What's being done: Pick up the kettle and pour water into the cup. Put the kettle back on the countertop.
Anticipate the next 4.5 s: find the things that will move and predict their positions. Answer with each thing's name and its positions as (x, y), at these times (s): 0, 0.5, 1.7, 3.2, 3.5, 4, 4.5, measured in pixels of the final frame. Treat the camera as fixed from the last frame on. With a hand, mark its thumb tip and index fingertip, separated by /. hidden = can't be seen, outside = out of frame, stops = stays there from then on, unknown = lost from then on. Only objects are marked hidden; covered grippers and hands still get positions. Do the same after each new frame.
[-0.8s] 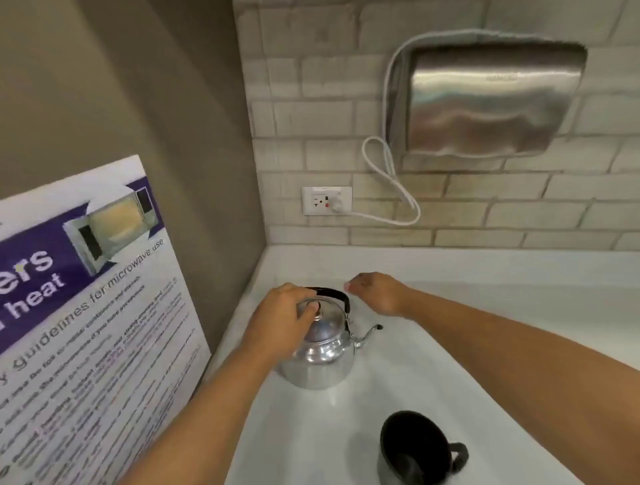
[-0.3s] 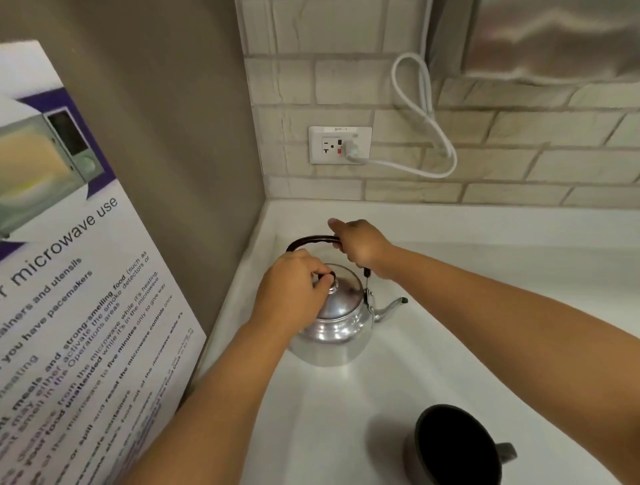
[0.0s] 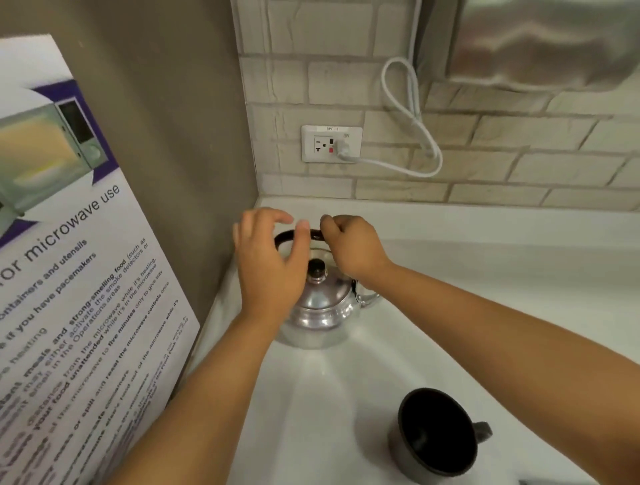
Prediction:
silver kettle with black handle: (318, 300) (316, 322) outside (341, 470) (342, 457) (333, 359) (324, 307)
left hand: (302, 221)/(293, 226) (266, 197)/(266, 256) (385, 306)/(356, 352) (350, 296)/(323, 340) (314, 299)/(298, 363) (278, 236)/(260, 279) (297, 229)/(296, 257)
right hand: (324, 218)/(340, 243) (364, 205)/(345, 218) (479, 420)/(478, 453) (486, 425)/(485, 457) (485, 425)/(482, 460) (486, 331)/(485, 359) (340, 238)/(346, 237)

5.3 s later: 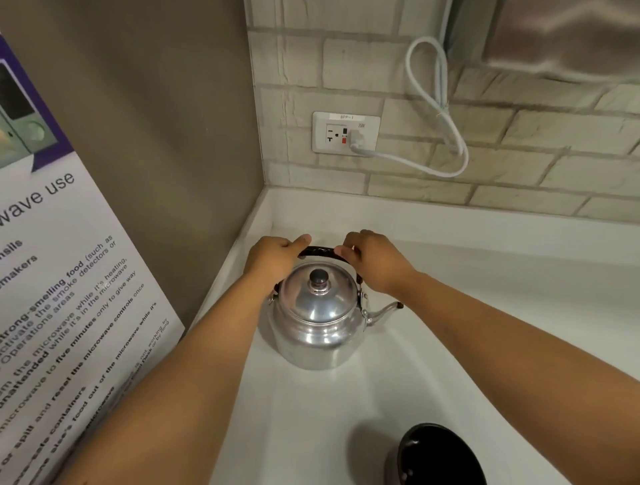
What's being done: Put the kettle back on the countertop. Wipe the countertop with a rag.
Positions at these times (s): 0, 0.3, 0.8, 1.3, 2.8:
gray folded rag: outside outside outside outside (292, 458)
left hand: (308, 232)/(294, 264) (305, 233)/(293, 265) (340, 368)/(331, 370) outside/(313, 467) outside/(311, 424)
right hand: (339, 245)/(346, 255) (341, 248)/(350, 263) (512, 400)/(503, 404) (507, 479)/(494, 420) outside

